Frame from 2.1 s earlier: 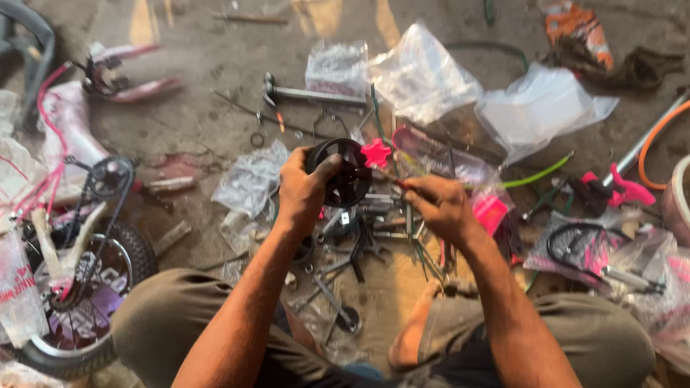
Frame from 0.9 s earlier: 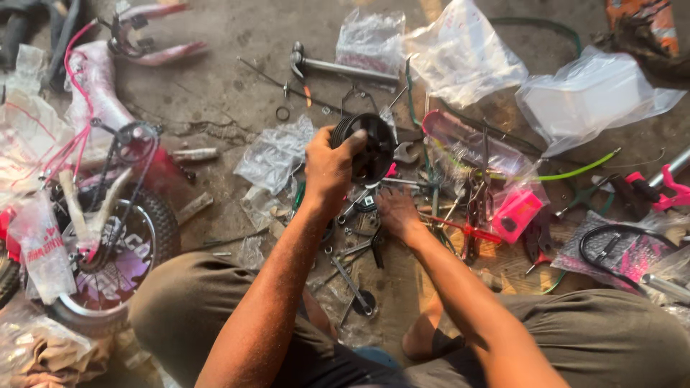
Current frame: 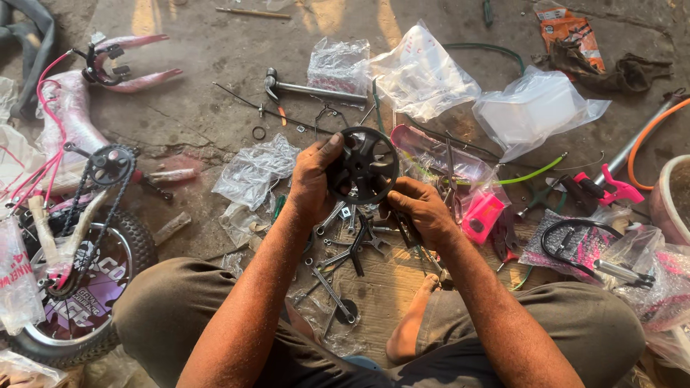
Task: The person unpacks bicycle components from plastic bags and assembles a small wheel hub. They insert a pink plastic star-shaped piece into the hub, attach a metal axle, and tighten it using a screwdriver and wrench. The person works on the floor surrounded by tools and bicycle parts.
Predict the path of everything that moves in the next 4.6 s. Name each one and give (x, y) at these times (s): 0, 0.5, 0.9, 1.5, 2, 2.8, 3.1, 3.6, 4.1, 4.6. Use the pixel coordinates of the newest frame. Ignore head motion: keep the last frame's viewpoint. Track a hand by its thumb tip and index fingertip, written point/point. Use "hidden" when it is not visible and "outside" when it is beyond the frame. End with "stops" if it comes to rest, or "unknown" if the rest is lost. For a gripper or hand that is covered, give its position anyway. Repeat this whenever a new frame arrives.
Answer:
black plastic training wheel: (361, 165) (364, 172) (367, 174) (364, 157) (280, 177) (200, 197) stops
black plastic training wheel: (308, 236) (308, 236) (308, 236) (308, 236) (308, 236) (301, 229) (315, 202) (466, 179) (408, 174) (411, 186)
black metal wheel bracket: (408, 230) (398, 235) (397, 235) (393, 221) (207, 246) (206, 238) stops
black metal wheel bracket: (357, 249) (357, 249) (357, 249) (357, 249) (357, 249) (371, 229) (425, 161) (408, 203) (396, 202) (396, 212)
left hand: (335, 134)/(347, 147) (348, 146)/(361, 143) (352, 145)/(366, 147) (352, 146)/(362, 139) (240, 202)/(235, 200) (308, 251)/(299, 215) (318, 213)/(297, 187) (317, 150)/(356, 150) (323, 159)/(353, 161) (346, 164)/(370, 174)
right hand: (391, 192)/(382, 192) (395, 199)/(381, 195) (400, 199)/(385, 194) (396, 186)/(385, 182) (374, 250)/(371, 241) (373, 228)/(366, 220) (436, 190)/(430, 168) (399, 219)/(401, 193) (395, 215)/(392, 194) (390, 219)/(386, 204)

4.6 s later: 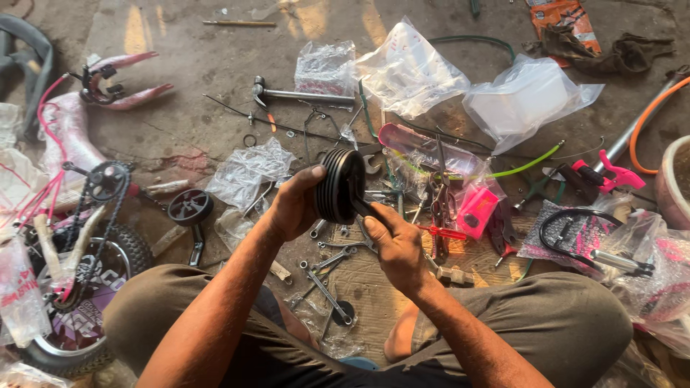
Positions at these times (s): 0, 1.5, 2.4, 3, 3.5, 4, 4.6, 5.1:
black plastic training wheel: (341, 186) (352, 208) (344, 207) stops
black metal wheel bracket: (368, 212) (348, 256) (355, 256) stops
small clear plastic bag of hardware: hidden hidden hidden hidden (371, 193) (398, 169) (384, 186) (380, 176)
left hand: (320, 167)/(348, 175) (331, 228)/(337, 221) (353, 192)/(343, 178) (350, 186)/(342, 176) (354, 193)/(344, 184) (383, 195)/(379, 175) (382, 193)/(381, 199) (377, 179)/(380, 180)
right hand: (368, 220)/(366, 204) (376, 207)/(380, 194) (384, 174)/(380, 166) (391, 206)/(392, 198) (380, 194)/(386, 192) (407, 162)/(408, 162) (393, 182)/(391, 181) (389, 172)/(383, 185)

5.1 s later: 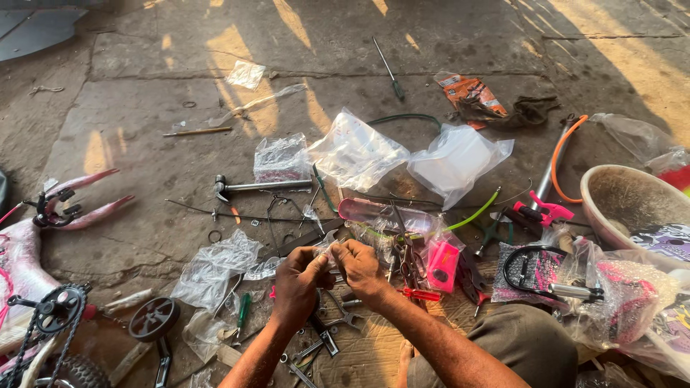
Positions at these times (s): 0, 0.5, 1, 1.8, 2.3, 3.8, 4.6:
black plastic training wheel: (282, 299) (282, 299) (282, 299) (282, 299) (291, 291) (259, 234) (263, 262)
black metal wheel bracket: (325, 336) (325, 336) (325, 336) (325, 336) (317, 330) (291, 287) (268, 334)
small clear plastic bag of hardware: (327, 251) (333, 256) (325, 255) (180, 274) hidden hidden hidden
left hand: (323, 256)/(326, 255) (327, 262)/(326, 252) (315, 251)/(312, 257) (228, 265)/(209, 253) (283, 294)/(274, 302) (273, 242)/(284, 229) (294, 259)/(292, 254)
right hand: (334, 246)/(332, 258) (360, 222)/(331, 240) (355, 224)/(326, 246) (332, 248)/(327, 243) (340, 260)/(332, 254) (349, 288)/(342, 284) (343, 303)/(337, 297)

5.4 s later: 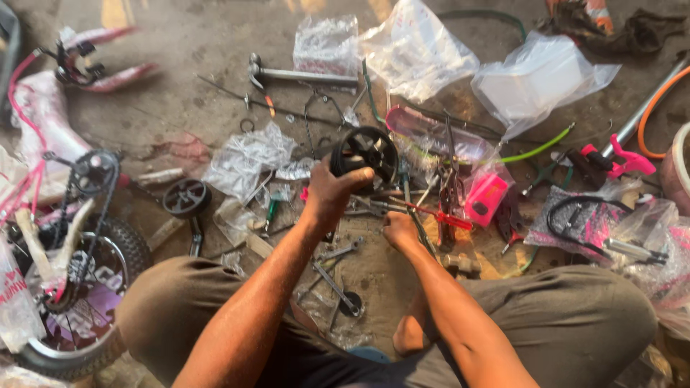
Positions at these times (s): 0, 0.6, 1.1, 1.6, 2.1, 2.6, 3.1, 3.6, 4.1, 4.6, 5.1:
black plastic training wheel: (365, 160) (376, 162) (377, 170) (372, 168) (373, 165) (375, 159) (358, 151) (352, 147) (359, 158) (373, 168) (372, 168)
black metal wheel bracket: (329, 231) hidden hidden (340, 237) (344, 236) hidden hidden hidden hidden (330, 239) hidden
left hand: (369, 173)/(365, 157) (385, 185)/(383, 168) (384, 187)/(378, 169) (378, 182)/(374, 168) (377, 181)/(374, 164) (385, 185)/(371, 161) (371, 167)/(358, 149) (364, 163)/(348, 145) (368, 173)/(359, 152) (370, 173)/(370, 166) (366, 165)/(364, 159)
right hand: (387, 220)/(385, 217) (389, 172)/(388, 162) (392, 173)/(392, 166) (401, 179)/(391, 159) (403, 174)/(395, 158) (412, 179)/(398, 160) (390, 182)/(389, 167) (366, 216)/(360, 212) (392, 140)/(391, 136) (384, 158)/(389, 160) (389, 196)/(391, 188)

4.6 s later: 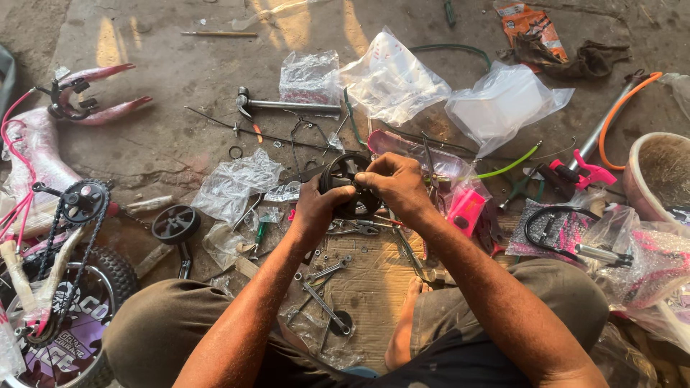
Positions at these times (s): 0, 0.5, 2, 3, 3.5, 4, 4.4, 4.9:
black plastic training wheel: (351, 185) (351, 186) (360, 202) (363, 196) (363, 197) (361, 198) (364, 197) (355, 199)
left hand: (349, 191)/(349, 184) (344, 183)/(343, 178) (343, 173)/(346, 182) (347, 188)/(342, 171) (348, 192)/(340, 176) (348, 193)/(340, 179) (345, 191)/(343, 175) (351, 202)/(337, 172)
right hand: (361, 176)/(366, 177) (373, 212)/(374, 204) (395, 179)/(390, 173) (380, 192)/(374, 187) (372, 196)/(368, 190) (371, 194)/(364, 193) (380, 191)/(372, 177) (379, 186)/(375, 176)

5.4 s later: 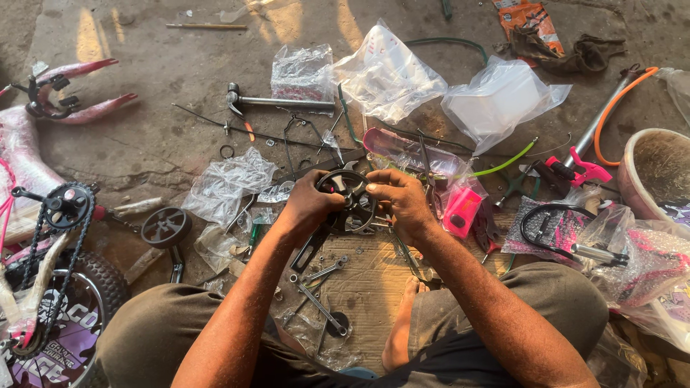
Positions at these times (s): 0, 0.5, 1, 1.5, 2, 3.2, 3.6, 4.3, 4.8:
black plastic training wheel: (346, 200) (338, 202) (338, 201) (345, 200) (338, 192) (329, 198) (328, 203) (333, 223) (333, 230)
black metal wheel bracket: (308, 250) (308, 257) (304, 258) (306, 249) (325, 246) (300, 252) (290, 264) hidden hidden
red-handled screwdriver: (418, 232) (427, 232) (398, 210) (382, 226) (366, 228) (366, 235) (408, 255) (409, 199) (377, 258)
left hand: (343, 201)/(337, 181) (333, 195)/(329, 184) (337, 197)/(326, 175) (336, 199)/(332, 173) (337, 205)/(322, 176) (323, 200)/(312, 175) (327, 206)/(308, 181) (334, 228)/(323, 208) (332, 233)/(323, 216)
right hand: (371, 187)/(368, 179) (398, 216)/(398, 213) (384, 174)/(381, 176) (366, 191)/(361, 183) (363, 189)/(360, 182) (350, 213)/(353, 190) (371, 219)/(367, 221) (398, 212)/(385, 204) (353, 248)/(349, 244)

